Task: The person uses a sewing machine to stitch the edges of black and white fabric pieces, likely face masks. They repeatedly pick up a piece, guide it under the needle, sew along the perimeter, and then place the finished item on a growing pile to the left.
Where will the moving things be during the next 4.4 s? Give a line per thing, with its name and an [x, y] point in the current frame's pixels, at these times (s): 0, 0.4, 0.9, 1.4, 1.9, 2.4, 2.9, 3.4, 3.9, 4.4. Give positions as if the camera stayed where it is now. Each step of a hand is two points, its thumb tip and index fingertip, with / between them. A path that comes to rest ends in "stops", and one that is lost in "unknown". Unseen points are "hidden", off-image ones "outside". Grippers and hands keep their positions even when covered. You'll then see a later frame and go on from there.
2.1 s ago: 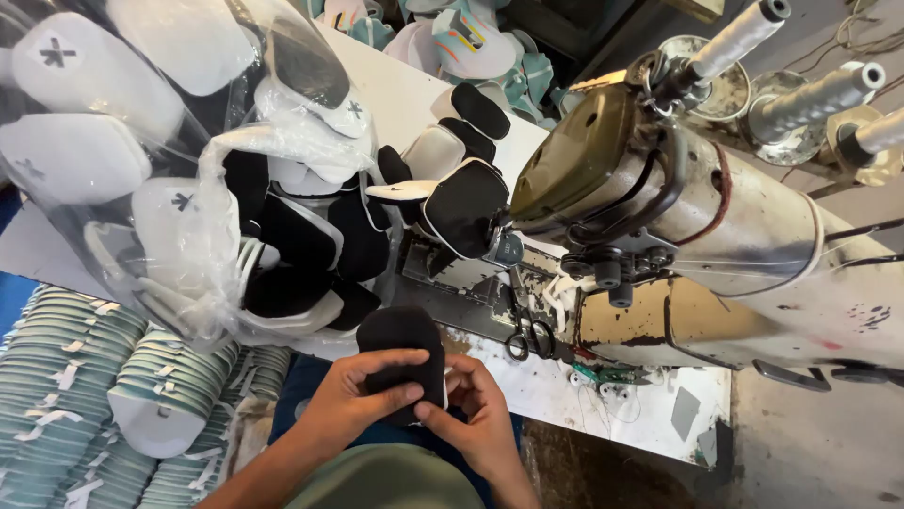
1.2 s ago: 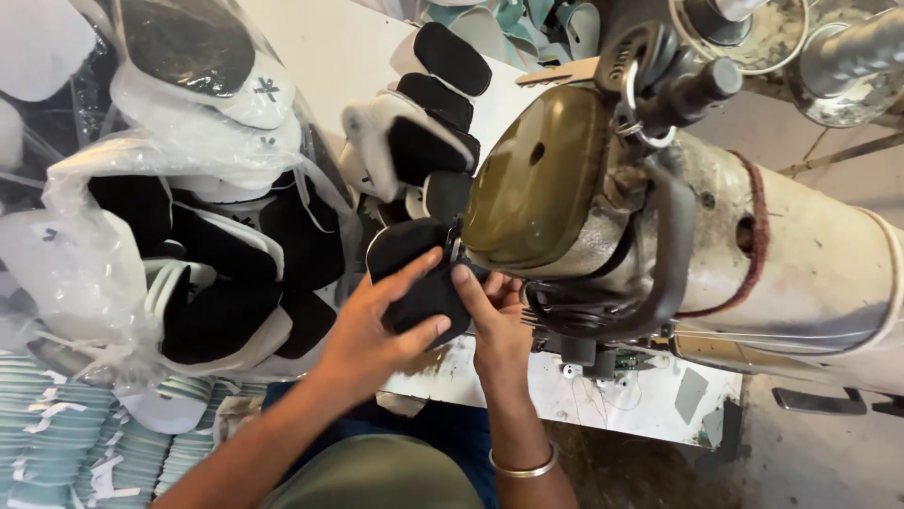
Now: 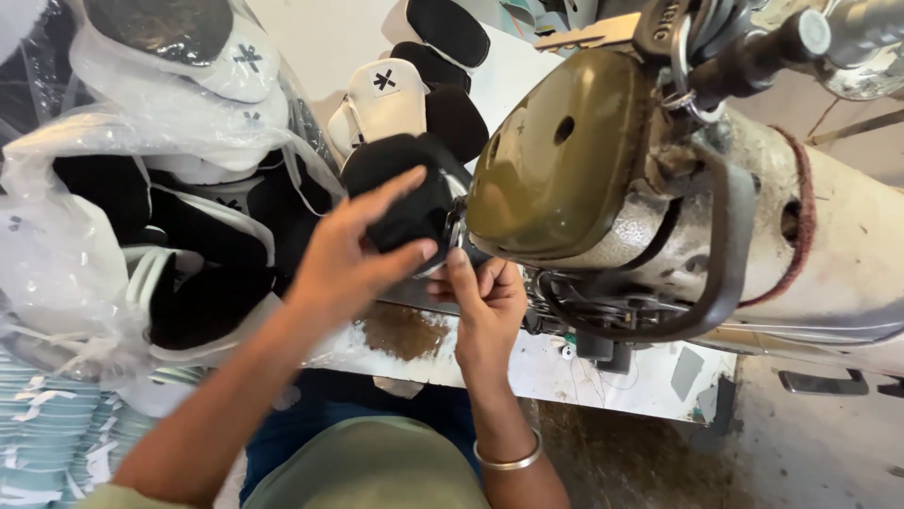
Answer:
black and white fabric piece: [400, 201] [382, 229] [396, 253] [402, 226] [420, 197] [398, 200] stops
black and white fabric piece: [209, 229] [209, 229] [209, 229] [209, 229] [209, 229] [188, 250] [337, 377] [330, 343] [333, 363] [329, 357]
left hand: [437, 269]/[438, 186] [378, 243]/[354, 191] [402, 303]/[400, 276] [419, 285]/[412, 242] [416, 260]/[426, 216] [152, 256]/[153, 212] [282, 435]/[251, 370] [294, 402]/[311, 350] [326, 413]/[314, 353] [340, 419]/[343, 376]
right hand: [460, 260]/[482, 285] [449, 261]/[480, 283] [456, 259]/[479, 284] [451, 257]/[477, 283] [706, 355]/[738, 379] [529, 345]/[567, 338] [354, 417]/[363, 380] [369, 412]/[377, 358] [370, 413]/[371, 386] [367, 460]/[373, 383]

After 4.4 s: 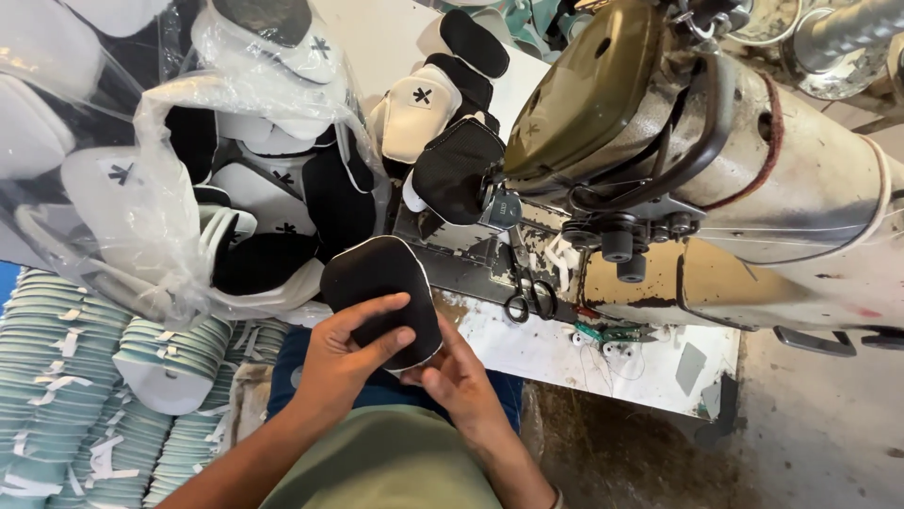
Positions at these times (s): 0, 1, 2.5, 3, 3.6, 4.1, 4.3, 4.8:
black and white fabric piece: [381, 303] [445, 279] [462, 168] [441, 179] [447, 209] [454, 174] [460, 158] [445, 161]
black and white fabric piece: [339, 201] [339, 201] [339, 201] [339, 201] [339, 201] [339, 201] [339, 201] [318, 198]
left hand: [403, 336]/[404, 302] [474, 318]/[480, 260] [484, 207]/[495, 144] [442, 199]/[431, 166] [455, 266]/[455, 247] [474, 230]/[474, 197] [479, 208]/[481, 176] [332, 202]/[283, 149]
right hand: [426, 371]/[427, 314] [492, 269]/[484, 261] [494, 220]/[520, 240] [494, 224]/[521, 242] [493, 231]/[522, 243] [557, 253]/[603, 240] [764, 296]/[788, 326] [651, 301]/[670, 311]

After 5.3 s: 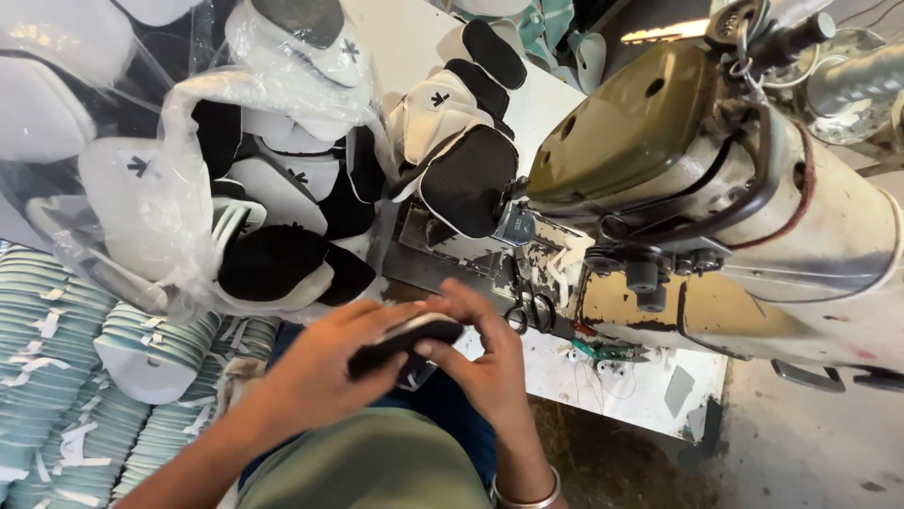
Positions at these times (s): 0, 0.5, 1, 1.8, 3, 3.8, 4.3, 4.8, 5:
black and white fabric piece: [405, 344] [387, 327] [400, 314] [417, 336] [495, 216] [500, 192] [486, 193] [489, 216] [496, 216]
left hand: [399, 363]/[419, 304] [375, 304]/[363, 245] [388, 329]/[401, 296] [419, 367]/[430, 337] [494, 268]/[495, 213] [495, 239]/[513, 190] [491, 255]/[480, 203] [464, 264]/[454, 224] [476, 268]/[471, 227]
right hand: [429, 348]/[453, 292] [433, 367]/[441, 348] [441, 353]/[445, 332] [434, 369]/[463, 335] [507, 255]/[535, 252] [505, 254]/[526, 274] [517, 245]/[537, 264] [518, 241]/[533, 264] [511, 247]/[535, 266]

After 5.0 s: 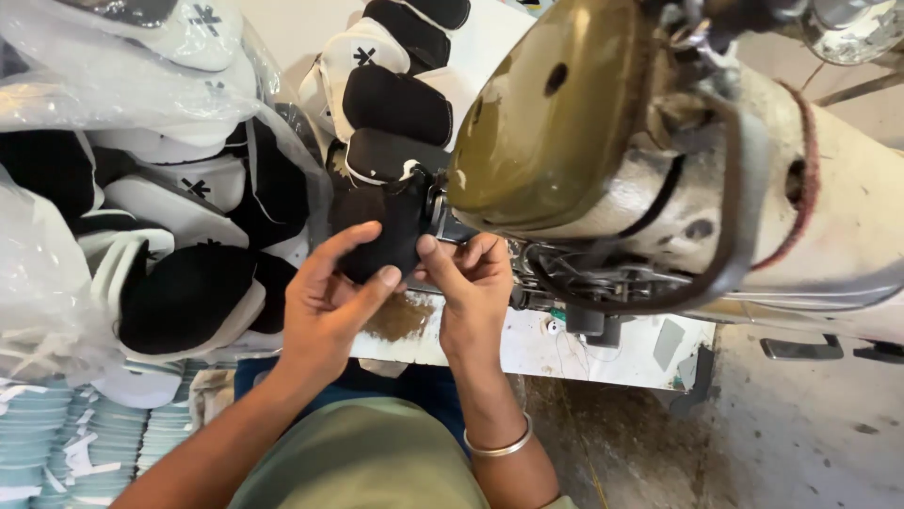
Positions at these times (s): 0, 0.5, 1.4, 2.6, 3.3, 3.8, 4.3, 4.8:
black and white fabric piece: [379, 229] [388, 212] [380, 214] [405, 143] stops
black and white fabric piece: [177, 212] [177, 212] [177, 212] [177, 212] [302, 289] [365, 333] [371, 313] [398, 261]
left hand: [389, 280]/[376, 230] [401, 254]/[422, 255] [388, 264]/[379, 230] [330, 290]/[319, 235] [249, 370]/[247, 358] [336, 362]/[359, 336] [377, 378]/[391, 325] [433, 310]/[407, 235]
right hand: [431, 246]/[468, 261] [470, 243]/[481, 233] [431, 240]/[457, 249] [750, 353]/[816, 360] [380, 396]/[348, 355] [397, 359]/[377, 341] [404, 363]/[410, 323] [443, 241]/[473, 242]

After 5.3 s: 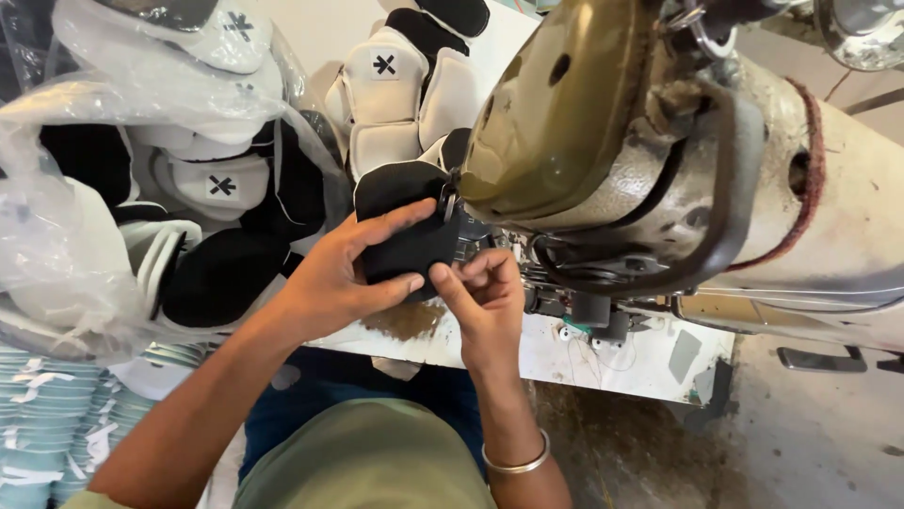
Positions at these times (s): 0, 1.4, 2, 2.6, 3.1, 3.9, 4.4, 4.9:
black and white fabric piece: [405, 229] [383, 207] [395, 243] [413, 189] [410, 160] stops
black and white fabric piece: [223, 277] [223, 277] [223, 277] [223, 277] [217, 277] [368, 351] [355, 329] [389, 337]
left hand: [415, 285]/[426, 205] [374, 236]/[362, 200] [412, 297]/[406, 271] [427, 247]/[425, 207] [259, 301]/[242, 263] [323, 374]/[328, 331] [309, 365]/[324, 336] [397, 413]/[406, 357]
right hand: [440, 275]/[471, 272] [449, 247]/[486, 265] [451, 251]/[481, 272] [778, 352]/[804, 382] [739, 362]/[754, 370] [376, 369]/[366, 341] [388, 396]/[384, 370] [434, 357]/[431, 333]

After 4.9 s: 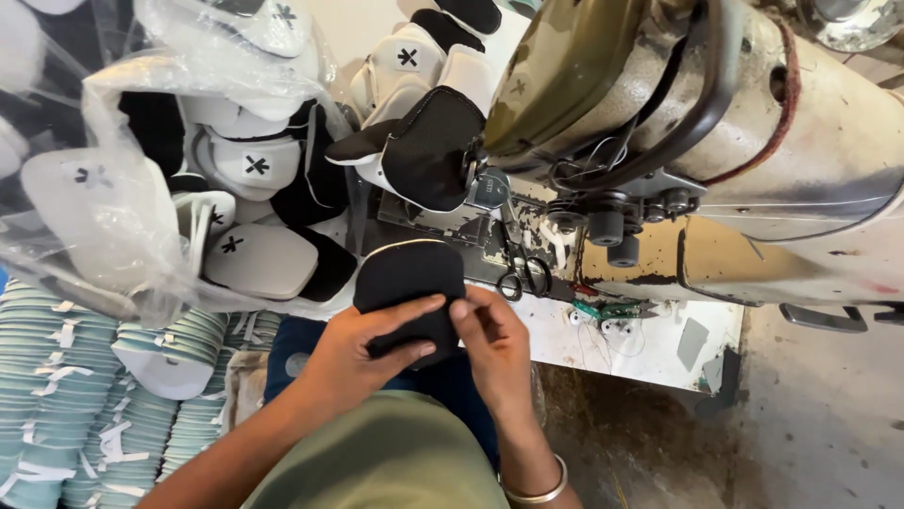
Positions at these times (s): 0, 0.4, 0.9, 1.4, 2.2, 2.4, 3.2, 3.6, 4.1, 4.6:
black and white fabric piece: [411, 301] [437, 252] [431, 205] [428, 192] [428, 143] [402, 160] [416, 200] [429, 177] [445, 135] [430, 140]
left hand: [427, 353]/[438, 300] [474, 301]/[454, 236] [458, 260]/[447, 192] [447, 249]/[456, 179] [449, 197]/[454, 118] [437, 225]/[425, 177] [433, 254]/[430, 225] [457, 233]/[451, 195] [461, 189]/[465, 152] [308, 300]/[270, 226]
right hand: [458, 309]/[455, 290] [469, 228]/[486, 233] [463, 231]/[491, 220] [462, 238]/[486, 240] [474, 207]/[496, 230] [464, 212]/[495, 225] [470, 210]/[499, 227] [476, 219]/[504, 231] [720, 294]/[780, 327] [629, 297]/[656, 307]

